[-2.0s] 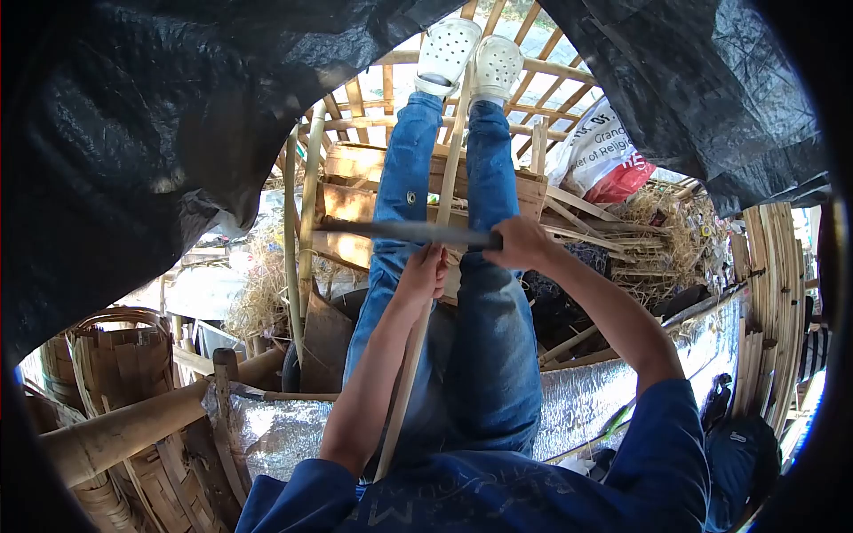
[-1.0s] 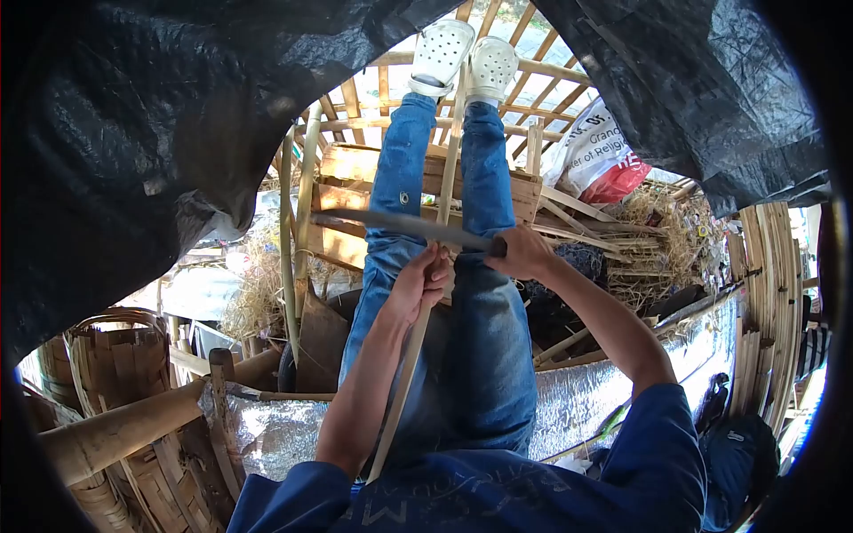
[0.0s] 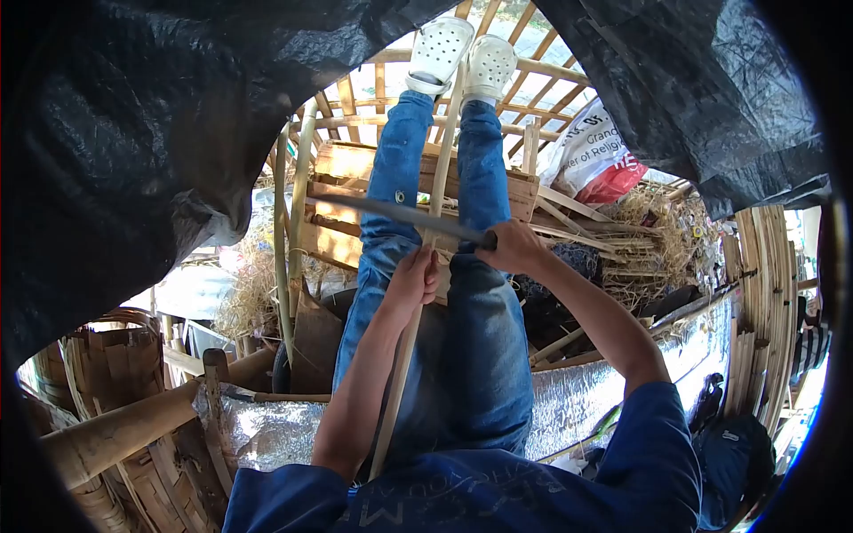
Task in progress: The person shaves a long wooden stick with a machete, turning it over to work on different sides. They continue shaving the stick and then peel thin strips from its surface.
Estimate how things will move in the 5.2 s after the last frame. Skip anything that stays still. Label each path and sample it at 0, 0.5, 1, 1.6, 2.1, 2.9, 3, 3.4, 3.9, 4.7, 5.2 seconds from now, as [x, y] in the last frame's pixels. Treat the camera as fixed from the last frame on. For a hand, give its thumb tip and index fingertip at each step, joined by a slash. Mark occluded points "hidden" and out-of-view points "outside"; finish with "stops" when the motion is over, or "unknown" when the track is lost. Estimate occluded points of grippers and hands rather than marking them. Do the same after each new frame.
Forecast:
long dark-bladed machete: [421, 219] [429, 213] [419, 205] [412, 200] [409, 236] [417, 209] [409, 247] [419, 225] [424, 177] [412, 265] [402, 231]
left hand: [427, 244]/[436, 259] [430, 246]/[435, 264] [429, 244]/[435, 263] [428, 244]/[434, 262] [430, 247]/[435, 263] [428, 244]/[432, 261] [429, 247]/[433, 264] [429, 245]/[433, 262] [427, 243]/[436, 260] [411, 312]/[413, 317] [409, 316]/[408, 321]
right hand: [478, 249]/[492, 240] [478, 239]/[493, 230] [473, 239]/[489, 235] [468, 234]/[486, 228] [468, 249]/[488, 239] [469, 240]/[488, 235] [469, 252]/[487, 241] [476, 238]/[493, 231] [475, 222]/[493, 218] [474, 283]/[487, 274] [465, 258]/[477, 252]

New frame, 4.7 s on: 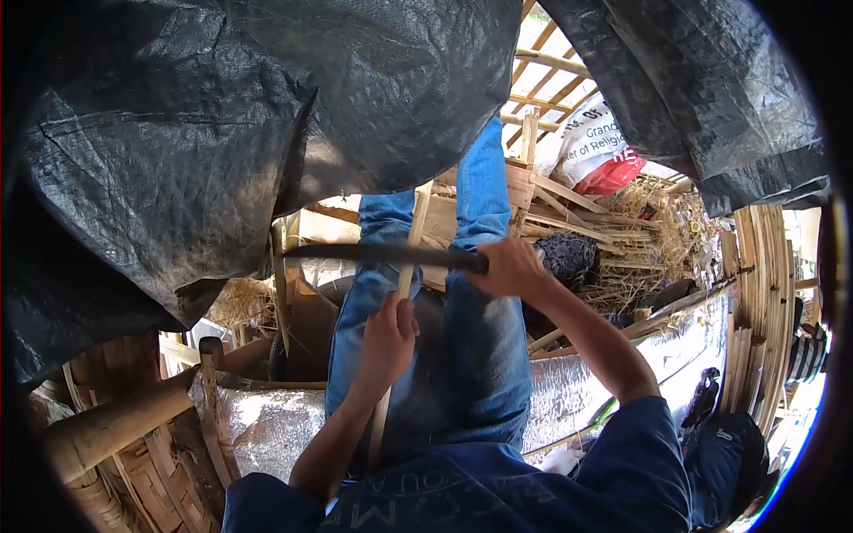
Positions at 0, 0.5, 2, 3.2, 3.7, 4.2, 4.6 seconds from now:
long dark-bladed machete: [408, 255] [398, 220] [428, 205] [402, 181] [405, 214] [419, 234] [398, 255]
long pale wooden stick: [409, 256] [410, 252] [435, 245] [429, 252] [430, 245] [431, 251] [404, 266]
left hand: [407, 302]/[409, 307] [404, 306]/[404, 310] [418, 307]/[421, 320] [412, 315]/[405, 327] [412, 308]/[406, 322] [419, 301]/[424, 321] [402, 307]/[400, 320]
right hand: [471, 273]/[484, 264] [461, 248]/[474, 242] [481, 244]/[492, 246] [467, 234]/[478, 230] [472, 246]/[483, 240] [484, 260]/[496, 252] [465, 277]/[483, 263]

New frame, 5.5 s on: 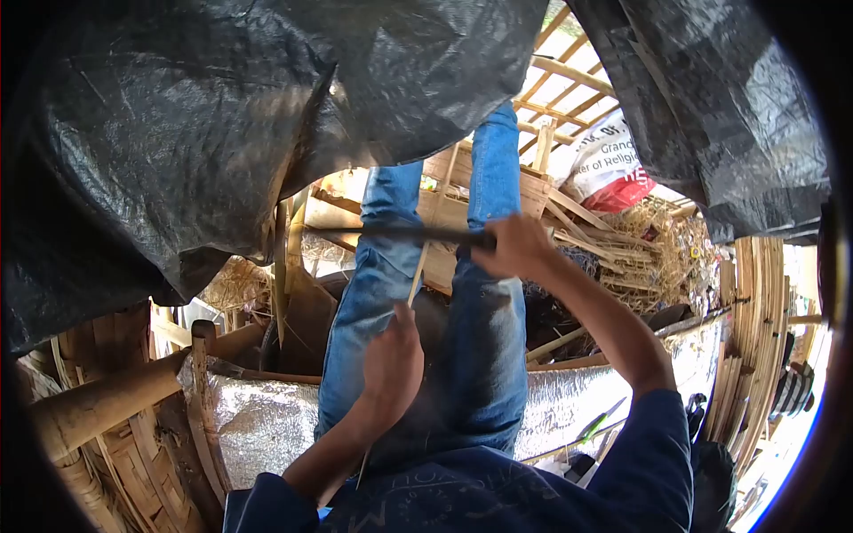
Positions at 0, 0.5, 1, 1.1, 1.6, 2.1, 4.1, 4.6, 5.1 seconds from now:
long dark-bladed machete: [420, 235] [397, 258] [403, 244] [433, 166] [414, 175] [434, 161] hidden hidden [435, 207]
long pale wooden stick: [420, 266] [423, 260] [431, 257] [428, 256] [414, 251] [431, 246] [395, 260] stops
left hand: [412, 321]/[402, 316] [403, 301]/[414, 316] [411, 312]/[419, 331] [412, 314]/[420, 333] [395, 304]/[404, 326] [409, 302]/[417, 324] unknown
right hand: [480, 243]/[494, 236] [474, 280]/[485, 268] [481, 260]/[493, 255] [490, 227]/[504, 229] [470, 229]/[486, 223] [486, 221]/[501, 225] unknown

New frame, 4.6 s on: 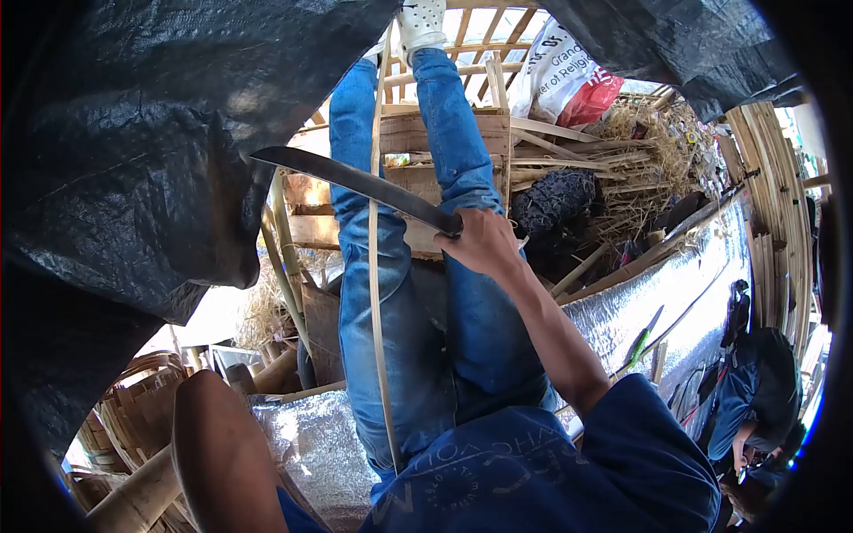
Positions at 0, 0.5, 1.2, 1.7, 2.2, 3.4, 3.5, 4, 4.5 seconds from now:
long dark-bladed machete: hidden [383, 191] [422, 178] [417, 193] [403, 179] [419, 179] [426, 179] [450, 233] [475, 233]
long pale wooden stick: [373, 256] [373, 256] [361, 255] [387, 251] [381, 244] [415, 259] [414, 260] [408, 287] [463, 290]

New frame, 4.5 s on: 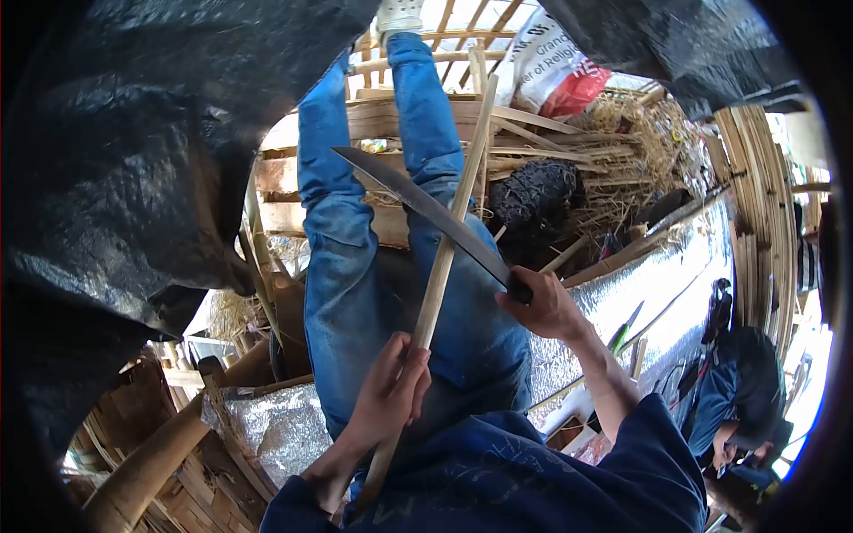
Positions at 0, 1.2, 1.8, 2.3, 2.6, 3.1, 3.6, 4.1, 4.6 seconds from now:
long dark-bladed machete: [450, 225] [435, 343] [406, 392] [391, 392] [400, 390] [399, 398] [401, 367] [407, 361] [423, 291]
long pale wooden stick: [437, 284] [430, 315] [430, 325] [425, 351] [424, 351] [423, 356] [427, 353] stops
left hand: [423, 349]/[425, 360] [400, 407]/[424, 406] [411, 406]/[431, 404] [409, 414]/[427, 408] [411, 412]/[429, 410] [410, 416]/[426, 413] [413, 415]/[432, 412] stops
right hand: [505, 299]/[515, 287] [513, 375]/[511, 360] [505, 389]/[501, 386] [496, 410]/[491, 403] [496, 401]/[494, 395] [496, 400]/[496, 398] [496, 396]/[492, 396] [498, 367]/[494, 368] [493, 344]/[497, 345]

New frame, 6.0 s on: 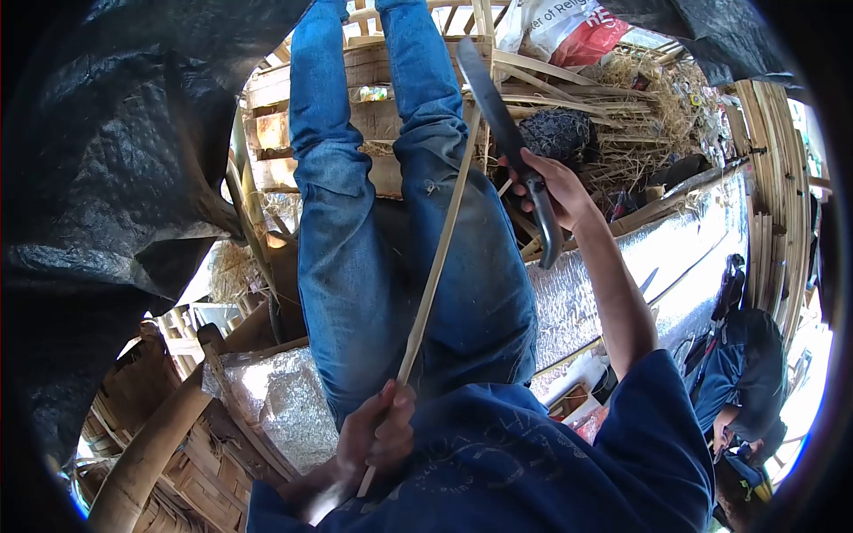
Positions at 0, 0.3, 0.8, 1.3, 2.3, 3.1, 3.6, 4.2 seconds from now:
long dark-bladed machete: [513, 147] [515, 135] [505, 118] [491, 101] [471, 119] [451, 153] [449, 194] [420, 241]
left hand: [381, 379]/[397, 399] [386, 378]/[398, 399] [390, 374]/[409, 403] [392, 373]/[413, 403] [396, 370]/[412, 402] [394, 370]/[417, 402] [399, 374]/[424, 402] [399, 375]/[425, 404]
right hand: [523, 153]/[505, 161] [520, 134]/[511, 147] [509, 111]/[510, 143] [508, 109]/[521, 133] [498, 143]/[519, 166] [491, 178]/[517, 199] [490, 217]/[516, 233] [475, 251]/[498, 260]

